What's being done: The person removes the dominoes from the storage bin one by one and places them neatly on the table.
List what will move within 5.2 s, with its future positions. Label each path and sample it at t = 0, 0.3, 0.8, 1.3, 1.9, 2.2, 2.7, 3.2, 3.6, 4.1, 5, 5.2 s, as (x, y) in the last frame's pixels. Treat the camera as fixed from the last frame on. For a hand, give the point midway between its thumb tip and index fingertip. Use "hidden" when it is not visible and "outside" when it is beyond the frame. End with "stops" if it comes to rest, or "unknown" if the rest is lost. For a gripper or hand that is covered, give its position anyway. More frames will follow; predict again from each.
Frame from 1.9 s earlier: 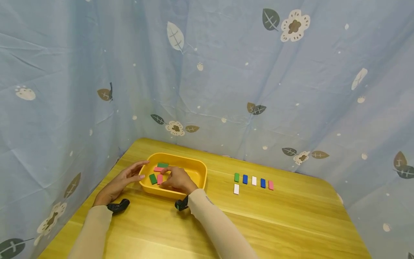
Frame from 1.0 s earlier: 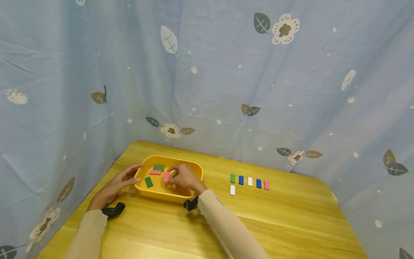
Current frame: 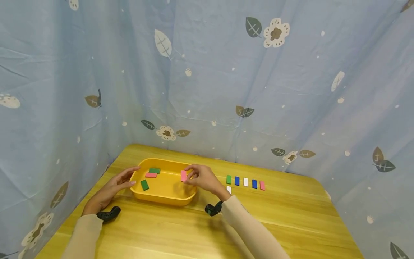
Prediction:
pink domino: (184, 176) (193, 175) (212, 179) (232, 184) (241, 191) (239, 191) stops
right hand: (181, 177) (190, 177) (210, 180) (230, 186) (239, 193) (238, 193) (237, 193) (236, 191) (229, 183) (208, 173) (166, 175) (159, 178)

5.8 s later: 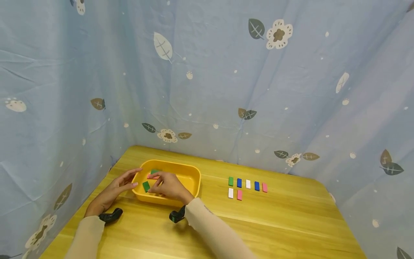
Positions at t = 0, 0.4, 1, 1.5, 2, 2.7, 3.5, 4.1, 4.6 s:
green domino: (146, 186) (146, 185) (147, 186) (146, 188) (149, 182) (168, 174) (191, 174) (209, 175) (228, 180)
right hand: (145, 185) (143, 185) (143, 187) (144, 189) (147, 184) (165, 176) (188, 175) (207, 176) (226, 181)

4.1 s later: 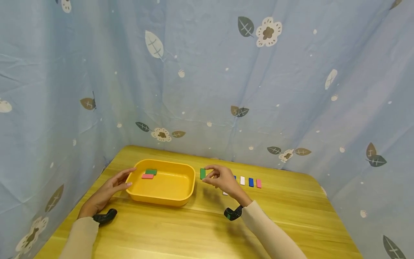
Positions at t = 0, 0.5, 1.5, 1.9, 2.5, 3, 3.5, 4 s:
green domino: (202, 173) (221, 178) (245, 191) (244, 192) stops
right hand: (201, 174) (220, 179) (244, 193) (243, 194) (242, 194) (239, 184) (216, 175) (194, 171)

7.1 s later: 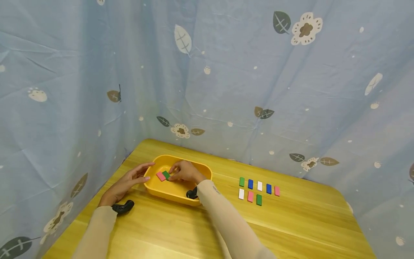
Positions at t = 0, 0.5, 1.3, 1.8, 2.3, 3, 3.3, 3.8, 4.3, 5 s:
green domino: (167, 175) (169, 175) (180, 167) (194, 166) (215, 171) (234, 179) (243, 185) (259, 194) (268, 199) (271, 202)
right hand: (166, 177) (166, 177) (177, 168) (191, 166) (212, 171) (231, 180) (240, 185) (255, 195) (265, 199) (268, 202)

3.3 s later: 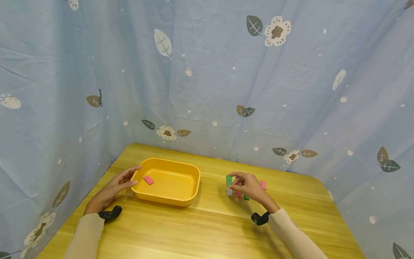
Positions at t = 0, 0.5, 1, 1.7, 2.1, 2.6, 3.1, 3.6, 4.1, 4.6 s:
green domino: (229, 181) (244, 189) (253, 193) (256, 195) stops
right hand: (227, 181) (242, 191) (251, 194) (254, 196) (254, 188) (231, 177) (209, 172) (182, 172) (163, 174) (151, 177)

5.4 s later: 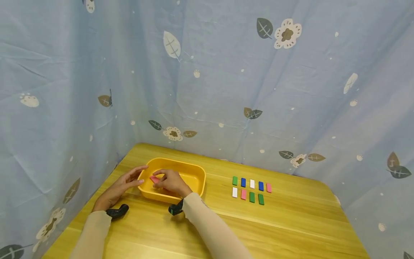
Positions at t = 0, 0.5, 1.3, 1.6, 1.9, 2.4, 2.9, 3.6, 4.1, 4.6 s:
pink domino: (155, 179) (153, 181) (152, 183) (153, 182) (155, 178) (167, 174) (187, 172) (210, 175) (233, 181) (255, 190)
right hand: (151, 181) (153, 186) (150, 184) (151, 183) (153, 180) (165, 175) (184, 173) (209, 175) (232, 182) (253, 191)

